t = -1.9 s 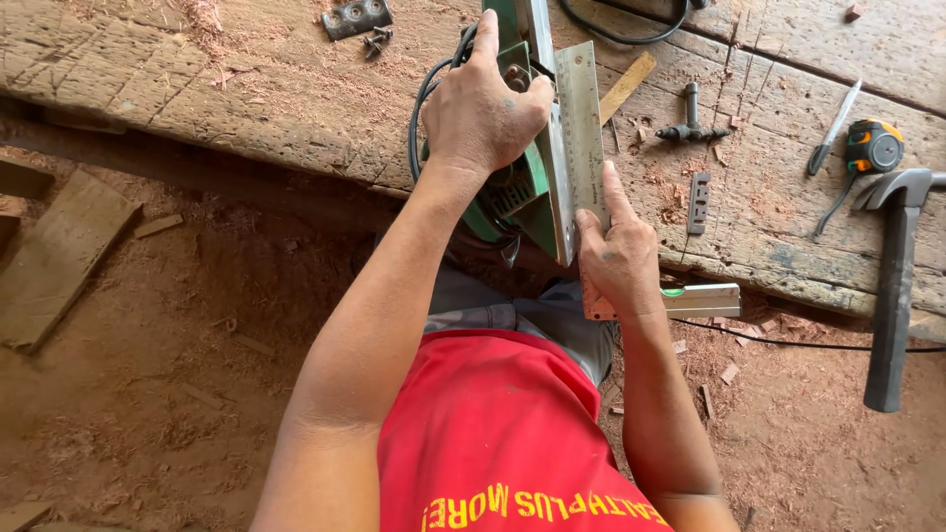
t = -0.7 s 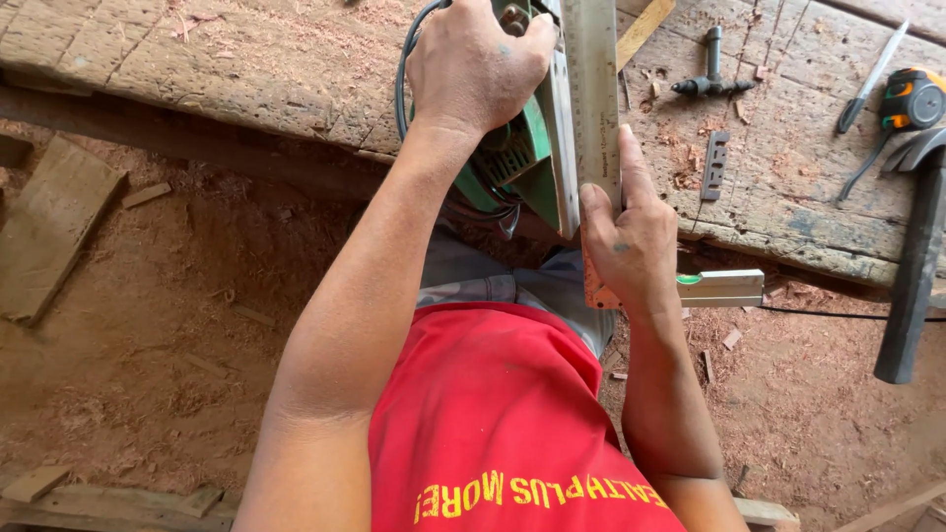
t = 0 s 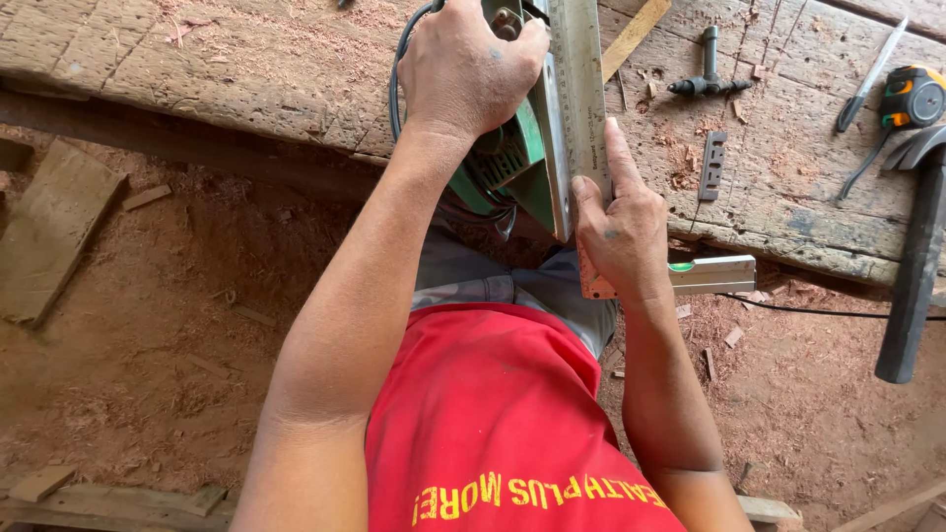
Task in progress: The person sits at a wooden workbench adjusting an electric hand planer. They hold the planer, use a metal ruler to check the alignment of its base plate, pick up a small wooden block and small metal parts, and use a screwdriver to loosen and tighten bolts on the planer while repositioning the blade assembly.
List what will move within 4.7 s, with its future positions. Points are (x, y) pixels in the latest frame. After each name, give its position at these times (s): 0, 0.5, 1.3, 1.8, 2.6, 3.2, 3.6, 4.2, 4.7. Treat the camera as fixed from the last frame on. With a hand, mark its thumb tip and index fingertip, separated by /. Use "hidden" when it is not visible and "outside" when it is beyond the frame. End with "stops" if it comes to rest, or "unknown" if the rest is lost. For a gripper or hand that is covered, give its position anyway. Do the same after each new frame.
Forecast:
green electric hand planer: (529, 103) (530, 102) (545, 92) (545, 100) (543, 103) (540, 107) (539, 110) stops
metal try square: (587, 136) (586, 134) (808, 137) (801, 150) stops
T-handle socket wrench: (709, 77) (709, 77) (709, 77) (715, 83) (619, 104) (607, 101) (609, 104) (606, 101) (600, 96)
left hand: (529, 28)/(491, 19) (526, 19)/(492, 15) (567, 87)/outside (556, 80)/outside (565, 55)/outside (564, 62)/outside (559, 77)/outside (555, 73)/outside (554, 76)/outside
right hand: (581, 179)/(615, 116) (584, 180)/(619, 117) (781, 145)/(796, 127) (715, 103)/(720, 76) (632, 124)/(637, 97) (619, 124)/(621, 97) (619, 117)/(632, 76) (618, 121)/(623, 89) (609, 121)/(609, 99)

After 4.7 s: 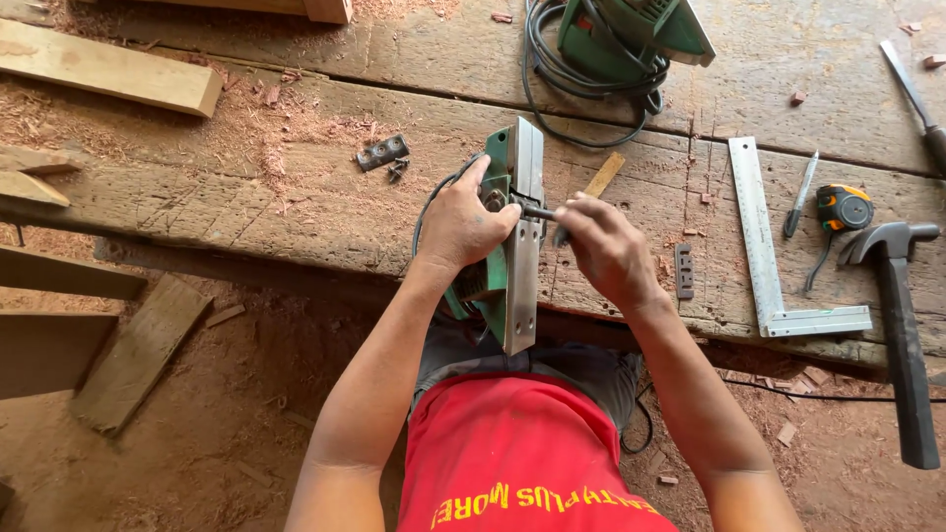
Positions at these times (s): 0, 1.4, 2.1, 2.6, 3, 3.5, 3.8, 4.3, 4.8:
green electric hand planer: (507, 235) (506, 234) (506, 240) (507, 242) (502, 243) (506, 222) (512, 207) (512, 228) (511, 233)
left hand: (514, 210)/(478, 154) (504, 216)/(480, 158) (500, 221)/(480, 163) (505, 217)/(480, 166) (522, 223)/(459, 161) (520, 210)/(466, 155) (522, 201)/(466, 145) (523, 208)/(471, 151) (515, 211)/(473, 159)
right hand: (561, 235)/(554, 221) (558, 234)/(548, 212) (554, 233)/(555, 210) (554, 220)/(542, 196) (548, 247)/(527, 200) (534, 218)/(535, 193) (538, 194)/(543, 188) (571, 208)/(580, 190) (553, 225)/(545, 210)

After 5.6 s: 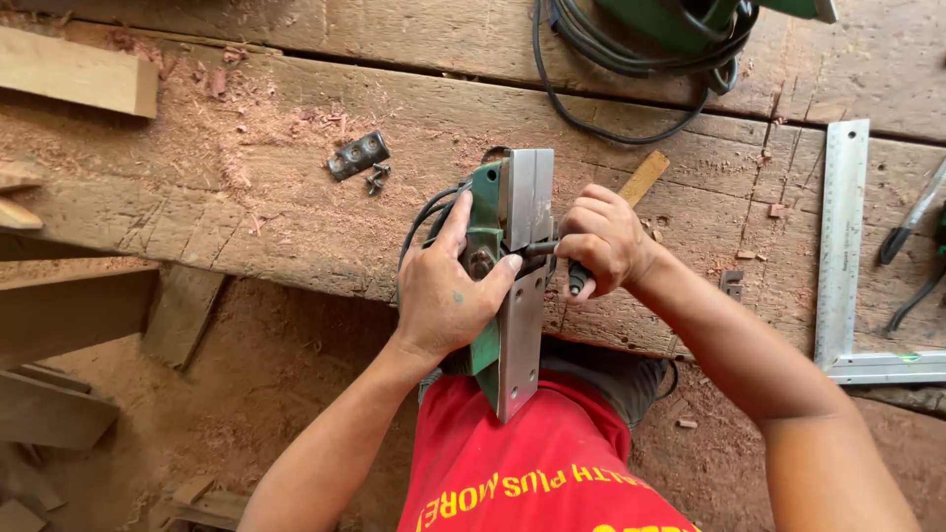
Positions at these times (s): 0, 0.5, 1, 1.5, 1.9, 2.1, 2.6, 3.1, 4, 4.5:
green electric hand planer: (508, 276) (513, 276) (513, 282) (514, 281) (513, 280) (516, 275) (513, 251) (488, 276) (516, 286) (504, 285)
T-handle socket wrench: (566, 251) (567, 254) (585, 251) (581, 249) (578, 248) (586, 243) (578, 227) (539, 251) (719, 217) (714, 229)
left hand: (515, 265)/(464, 194) (517, 257)/(464, 183) (516, 264)/(454, 181) (517, 265)/(458, 183) (518, 264)/(463, 189) (527, 267)/(472, 188) (520, 250)/(466, 168) (492, 253)/(452, 178) (524, 258)/(501, 190) (508, 282)/(452, 201)
right hand: (555, 290)/(559, 244) (563, 254)/(573, 229) (599, 268)/(583, 248) (580, 261)/(560, 240) (578, 300)/(570, 246) (582, 287)/(581, 240) (575, 236)/(585, 226) (524, 268)/(546, 245) (647, 250)/(701, 216) (509, 373)/(548, 307)

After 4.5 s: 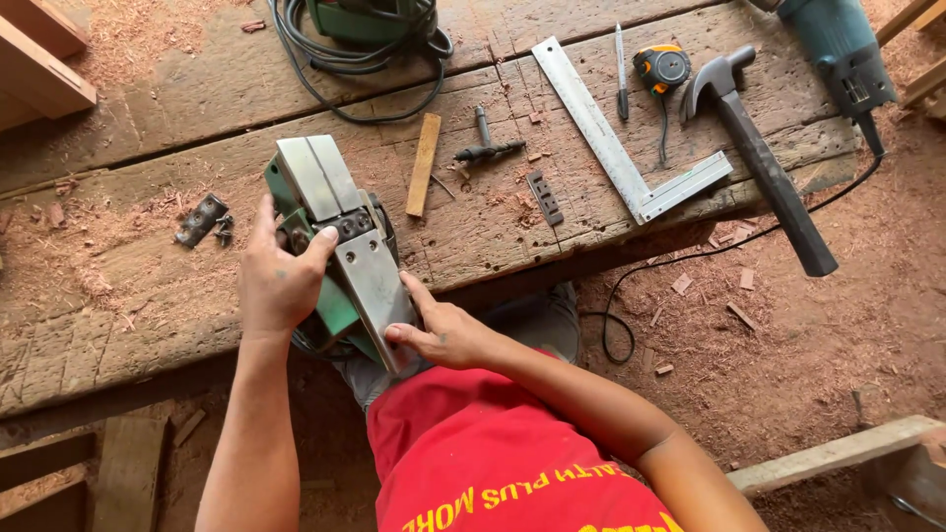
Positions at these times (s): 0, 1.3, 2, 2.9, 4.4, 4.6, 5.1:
green electric hand planer: (344, 251) (438, 330) (440, 326) (450, 320) (446, 332) stops
slotted planer blade: (544, 198) (544, 198) (544, 198) (544, 198) (538, 190) (543, 190) (538, 235)
left hand: (330, 233)/(261, 195) (402, 310)/(388, 273) (408, 318)/(392, 282) (405, 309)/(398, 274) (409, 315)/(400, 281) stops
right hand: (393, 329)/(410, 270) (514, 303)/(506, 293) (477, 299)/(463, 265) (493, 294)/(478, 267) (547, 202)/(560, 175) (551, 201)/(556, 177) (552, 239)/(552, 219)

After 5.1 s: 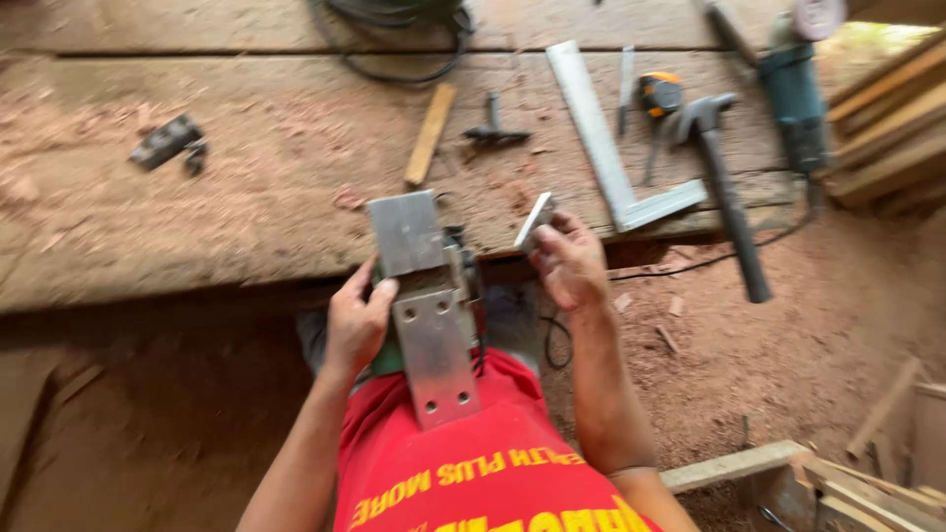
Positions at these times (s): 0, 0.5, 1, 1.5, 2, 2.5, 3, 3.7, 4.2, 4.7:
green electric hand planer: (426, 306) (418, 296) (409, 296) (401, 304) (399, 311) (403, 303) (407, 300) (406, 300) (409, 295) (416, 310)
slotted planer blade: (534, 222) (527, 247) (474, 247) (391, 282) (397, 282) (398, 277) (400, 275) (396, 277) (402, 272) (406, 284)
dark three-hole blade clamp plate: (164, 142) (164, 142) (164, 142) (164, 142) (164, 142) (164, 142) (164, 142) (164, 142) (164, 142) (165, 111)
left hand: (392, 278)/(389, 246) (380, 281)/(390, 247) (397, 279)/(387, 249) (401, 278)/(387, 245) (396, 274)/(382, 246) (395, 276)/(380, 249) (398, 276)/(381, 248) (399, 279)/(385, 248) (335, 259)/(349, 235) (150, 135)/(134, 105)
right hand: (544, 229)/(545, 210) (544, 250)/(551, 223) (527, 241)/(534, 224) (444, 277)/(449, 259) (451, 265)/(461, 225) (452, 258)/(460, 230) (455, 262)/(462, 233) (454, 265)/(462, 233) (487, 258)/(481, 227) (529, 274)/(524, 254)

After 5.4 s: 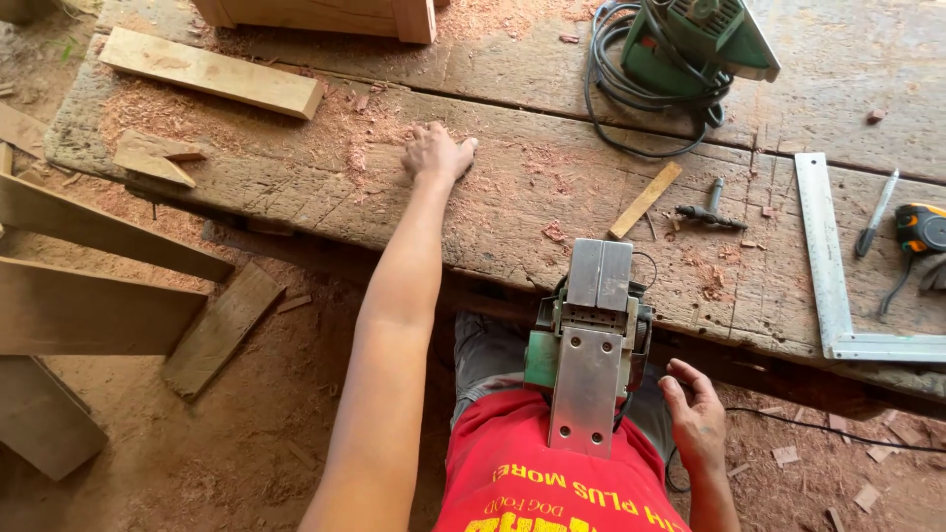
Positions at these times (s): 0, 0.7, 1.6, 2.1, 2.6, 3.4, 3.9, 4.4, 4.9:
dark three-hole blade clamp plate: (439, 136) (480, 135) (630, 288) (739, 300) (788, 307) (693, 270) (702, 256) (612, 246) (601, 275)
left hand: (471, 144)/(431, 131) (462, 142)/(465, 143) (596, 285)/(600, 279) (538, 292)/(535, 271) (487, 304)/(483, 293) (486, 311)/(484, 300) (497, 310)/(494, 297) (592, 258)/(604, 254) (583, 275)/(589, 268)
right hand: (669, 380)/(672, 363) (663, 384)/(671, 368) (649, 308)/(660, 282) (765, 308)/(779, 294) (820, 298)/(827, 280) (710, 274)/(729, 257) (715, 278)/(724, 257) (629, 272)/(638, 263) (623, 293)/(626, 253)

